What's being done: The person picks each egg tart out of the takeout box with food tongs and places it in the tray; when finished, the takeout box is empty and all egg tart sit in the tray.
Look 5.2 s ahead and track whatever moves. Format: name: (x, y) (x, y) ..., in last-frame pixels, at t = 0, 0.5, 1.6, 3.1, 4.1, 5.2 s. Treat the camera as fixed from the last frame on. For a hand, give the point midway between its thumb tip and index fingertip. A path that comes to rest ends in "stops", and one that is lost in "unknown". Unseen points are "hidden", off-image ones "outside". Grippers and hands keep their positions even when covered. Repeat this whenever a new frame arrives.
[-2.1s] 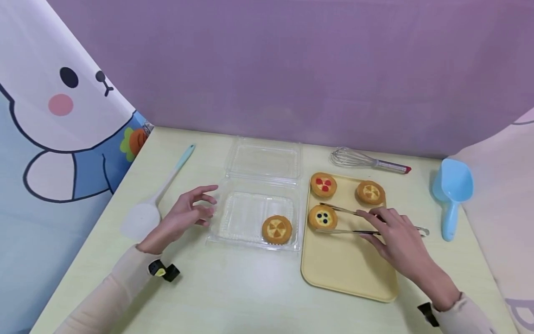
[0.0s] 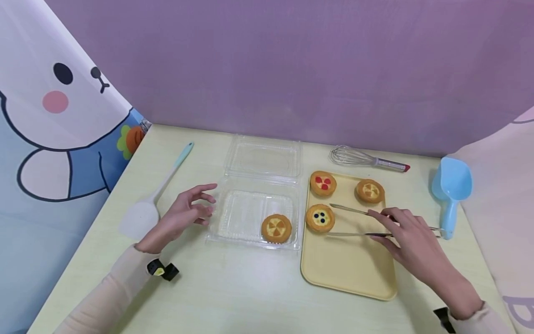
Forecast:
metal food tongs: (378, 225) (388, 210) (312, 212) (307, 201) (304, 202) (313, 203)
egg tart with yellow fruit wedges: (276, 228) (276, 228) (276, 228) (270, 214) (268, 209) (271, 207)
right hand: (371, 226) (377, 212) (309, 212) (299, 204) (296, 203) (304, 205)

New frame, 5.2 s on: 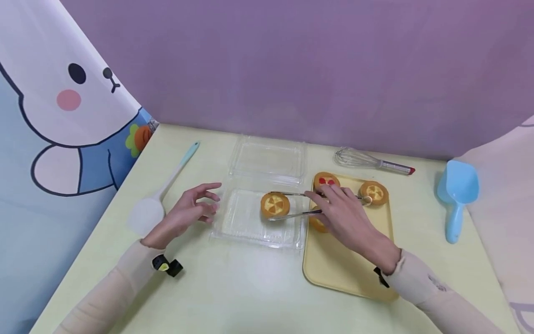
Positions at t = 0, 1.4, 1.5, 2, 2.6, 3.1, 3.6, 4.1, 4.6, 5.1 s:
metal food tongs: (315, 203) (419, 227) (423, 232) (427, 247) (428, 250) (431, 249) (435, 248) (432, 232) (428, 236) (426, 238)
egg tart with yellow fruit wedges: (275, 206) (369, 209) (373, 214) (373, 230) stops
right hand: (307, 205) (408, 227) (411, 231) (415, 248) (416, 250) (419, 249) (425, 247) (436, 239) (429, 242) (424, 242)

